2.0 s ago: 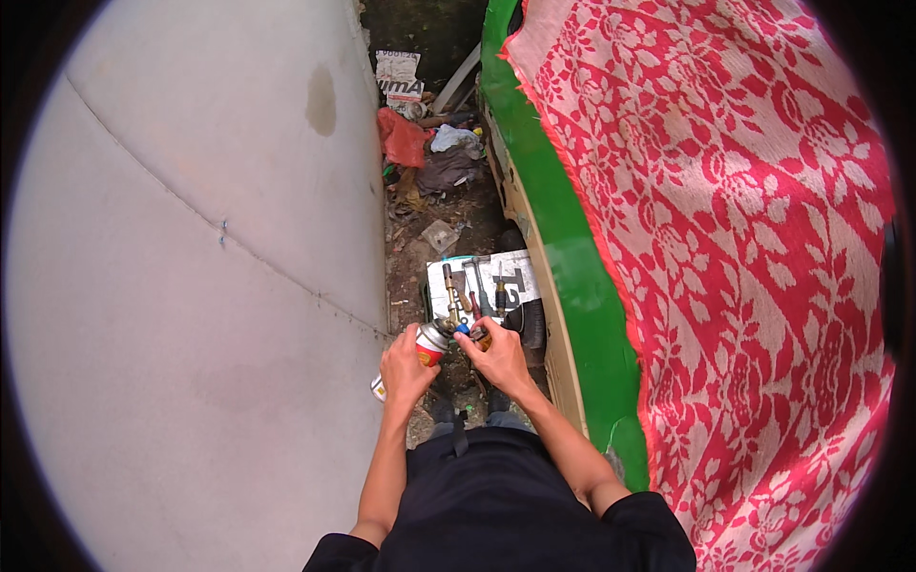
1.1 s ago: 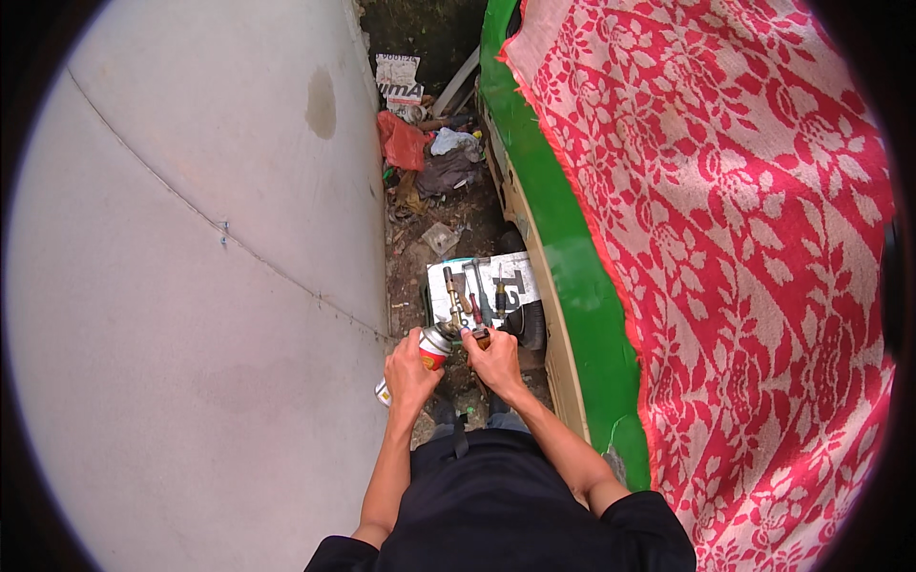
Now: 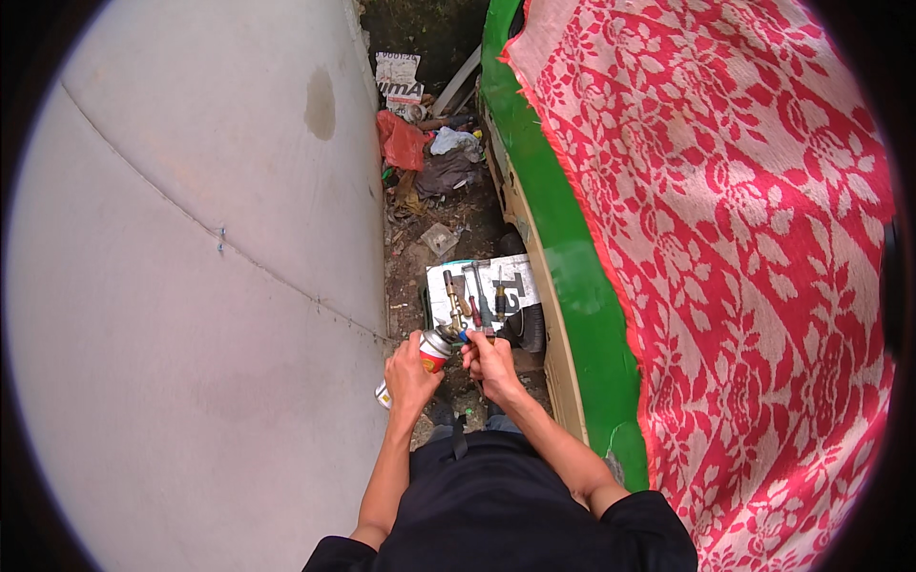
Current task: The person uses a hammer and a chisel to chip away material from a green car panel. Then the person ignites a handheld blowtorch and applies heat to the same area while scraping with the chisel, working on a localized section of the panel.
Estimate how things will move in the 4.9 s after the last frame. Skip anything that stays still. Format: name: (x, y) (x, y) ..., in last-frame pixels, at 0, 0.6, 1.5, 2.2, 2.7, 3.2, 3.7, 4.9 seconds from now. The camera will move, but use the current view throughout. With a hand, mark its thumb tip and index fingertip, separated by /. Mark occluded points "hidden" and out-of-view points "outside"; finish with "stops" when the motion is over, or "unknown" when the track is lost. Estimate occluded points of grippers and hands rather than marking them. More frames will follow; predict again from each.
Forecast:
gas canister blowtorch: (429, 355) (422, 359) (416, 353) (404, 368) (442, 436) (495, 534) (517, 536) (543, 505)
wooden-handled metal scraper: (462, 295) (462, 295) (461, 289) (468, 313) (536, 420) (565, 512) (578, 531) (599, 520)
yellow lighter: (490, 339) (475, 324) (451, 315) stops
left hand: (438, 370)/(420, 335) (431, 370)/(411, 343) (432, 363)/(415, 344) (422, 378)/(407, 355) (458, 452)/(447, 423) (515, 541)/(496, 516) (529, 540)/(522, 525) (564, 501)/(553, 490)
right hand: (470, 330)/(465, 350) (471, 330)/(469, 339) (471, 317)/(478, 309) (478, 318)/(481, 329) (540, 422)/(532, 433) (563, 506)/(562, 510) (569, 530)/(576, 529) (596, 519)/(595, 524)

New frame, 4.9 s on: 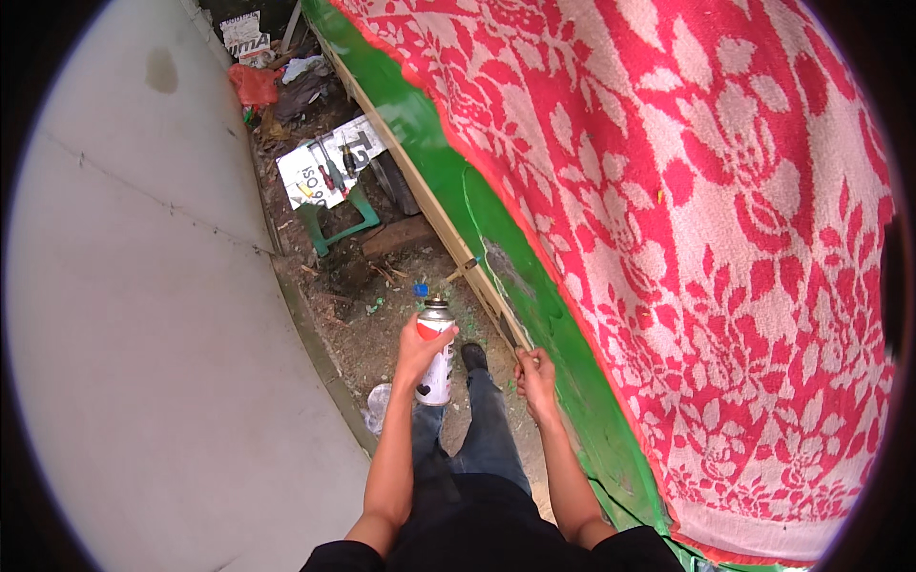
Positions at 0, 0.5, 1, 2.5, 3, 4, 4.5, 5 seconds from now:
gas canister blowtorch: (434, 337) (445, 345) (466, 367) (473, 375) (469, 369) (462, 369) (435, 393) (430, 393)
wooden-handled metal scraper: (514, 337) (517, 331) (523, 342) (521, 332) (523, 333) (521, 328) (521, 325) (513, 309)
left hand: (456, 323)/(441, 316) (464, 337)/(450, 329) (483, 358)/(468, 351) (491, 368)/(474, 359) (487, 363)/(470, 352) (478, 363)/(460, 352) (449, 386)/(431, 376) (447, 389)/(428, 375)
right hand: (520, 346)/(524, 355) (522, 345)/(527, 354) (522, 353)/(529, 358) (526, 352)/(531, 345) (527, 350)/(532, 349) (525, 345)/(529, 345) (524, 340)/(527, 341) (515, 319)/(519, 323)

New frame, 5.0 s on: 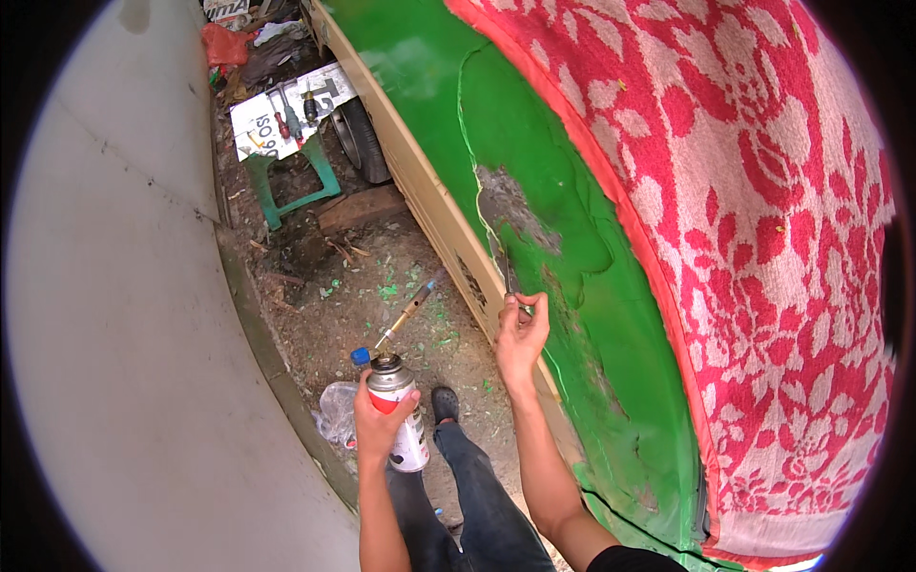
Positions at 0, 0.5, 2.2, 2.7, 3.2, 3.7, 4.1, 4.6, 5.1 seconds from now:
gas canister blowtorch: (395, 399) (398, 391) (401, 396) (410, 392) (413, 390) (407, 395) (407, 399) (408, 401) (427, 370)
wooden-handled metal scraper: (511, 283) (505, 280) (496, 269) (498, 265) (499, 264) (499, 265) (505, 271) (506, 273) (512, 295)
left hand: (419, 394)/(392, 374) (423, 390)/(399, 369) (428, 393)/(404, 376) (435, 389)/(409, 371) (436, 386)/(411, 369) (431, 391)/(404, 371) (430, 394)/(406, 376) (432, 395)/(407, 378) (452, 364)/(431, 347)
right hand: (514, 297)/(518, 303) (507, 296)/(513, 303) (498, 280)/(502, 291) (498, 280)/(501, 290) (502, 281)/(505, 290) (502, 284)/(506, 294) (504, 285)/(506, 292) (507, 288)/(510, 298) (516, 316)/(520, 326)

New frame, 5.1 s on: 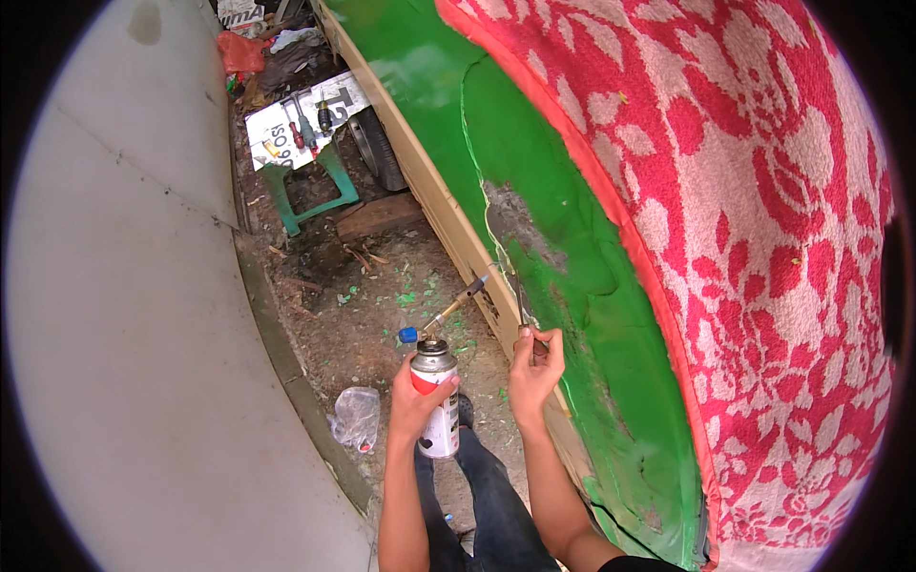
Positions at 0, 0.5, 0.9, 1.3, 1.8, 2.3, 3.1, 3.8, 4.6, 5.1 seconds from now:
gas canister blowtorch: (434, 383) (404, 397) (401, 406) (404, 410) (424, 392) (438, 376) (392, 394) stops
wooden-handled metal scraper: (521, 310) (511, 286) (513, 286) (513, 277) (530, 329) (533, 334) (522, 301) (521, 293) (515, 283) (518, 281)
left hand: (458, 379)/(439, 361) (429, 394)/(404, 376) (424, 403)/(401, 386) (427, 408)/(403, 389) (447, 389)/(426, 369) (463, 377)/(444, 355) (415, 389)/(394, 370) (421, 393)/(400, 370) stops
right hand: (524, 332)/(529, 342) (513, 305)/(517, 318) (509, 300)/(511, 312) (512, 294)/(514, 304) (533, 351)/(537, 362) (536, 357)/(538, 366) (522, 320)/(525, 330) (525, 310)/(529, 322) (520, 301)/(523, 313) (520, 302)/(523, 313)

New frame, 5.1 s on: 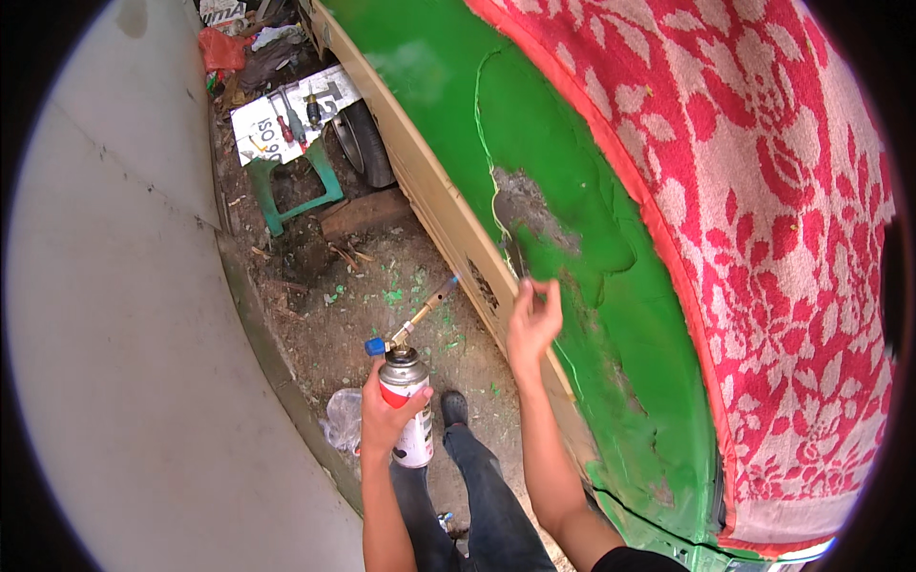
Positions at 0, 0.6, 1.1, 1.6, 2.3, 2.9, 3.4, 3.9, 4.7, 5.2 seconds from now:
gas canister blowtorch: (405, 390) (399, 394) (398, 390) (405, 387) (382, 396) (360, 409) (361, 413) (350, 413) (350, 407) (355, 406)
wooden-handled metal scraper: (522, 267) (516, 269) (512, 267) (513, 274) (517, 278) (510, 274) (498, 262) (497, 278) stops
left hand: (431, 391)/(406, 364) (427, 396)/(401, 371) (425, 390)/(400, 365) (432, 389)/(406, 363) (407, 394)/(378, 371) (382, 405)/(353, 385) (383, 410)/(348, 387) (370, 408)/(339, 388) (372, 400)/(339, 383) (381, 401)/(349, 382)
right hand: (526, 288)/(529, 299) (521, 283)/(523, 293) (520, 281)/(522, 289) (522, 285)/(524, 293) (517, 288)/(521, 297) (512, 289)/(516, 295) (495, 284)/(503, 285) (498, 296)/(506, 296) (496, 296)/(503, 296) (501, 306)/(509, 302)

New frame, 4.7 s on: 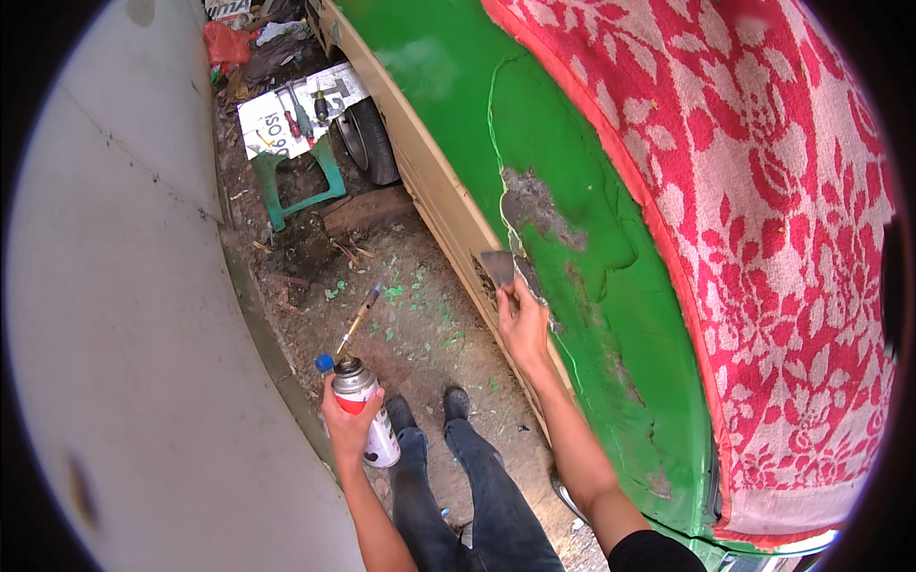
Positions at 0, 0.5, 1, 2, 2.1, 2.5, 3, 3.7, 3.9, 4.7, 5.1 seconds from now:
gas canister blowtorch: (358, 398) (363, 397) (407, 386) (458, 355) (458, 355) (461, 356) (460, 356) (459, 357) (461, 356) (419, 377) (389, 400)
wooden-handled metal scraper: (502, 275) (507, 278) (521, 323) (537, 304) (534, 302) (533, 297) (533, 293) (530, 294) (529, 292) (523, 280) (521, 272)
left hand: (380, 390)/(347, 374) (388, 392)/(357, 373) (433, 383)/(402, 359) (484, 352)/(458, 331) (485, 351)/(458, 331) (488, 352)/(461, 332) (488, 353)/(460, 333) (486, 353)/(460, 335) (487, 352)/(461, 335) (443, 372)/(413, 352) (414, 395)/(384, 375)
right hand: (502, 291)/(508, 291) (507, 300)/(514, 297) (522, 341)/(534, 340) (545, 320)/(546, 327) (542, 318)/(543, 325) (540, 312)/(541, 320) (538, 307)/(537, 315) (535, 307)/(541, 315) (533, 306)/(538, 313) (524, 288)/(531, 296) (526, 283)/(533, 287)

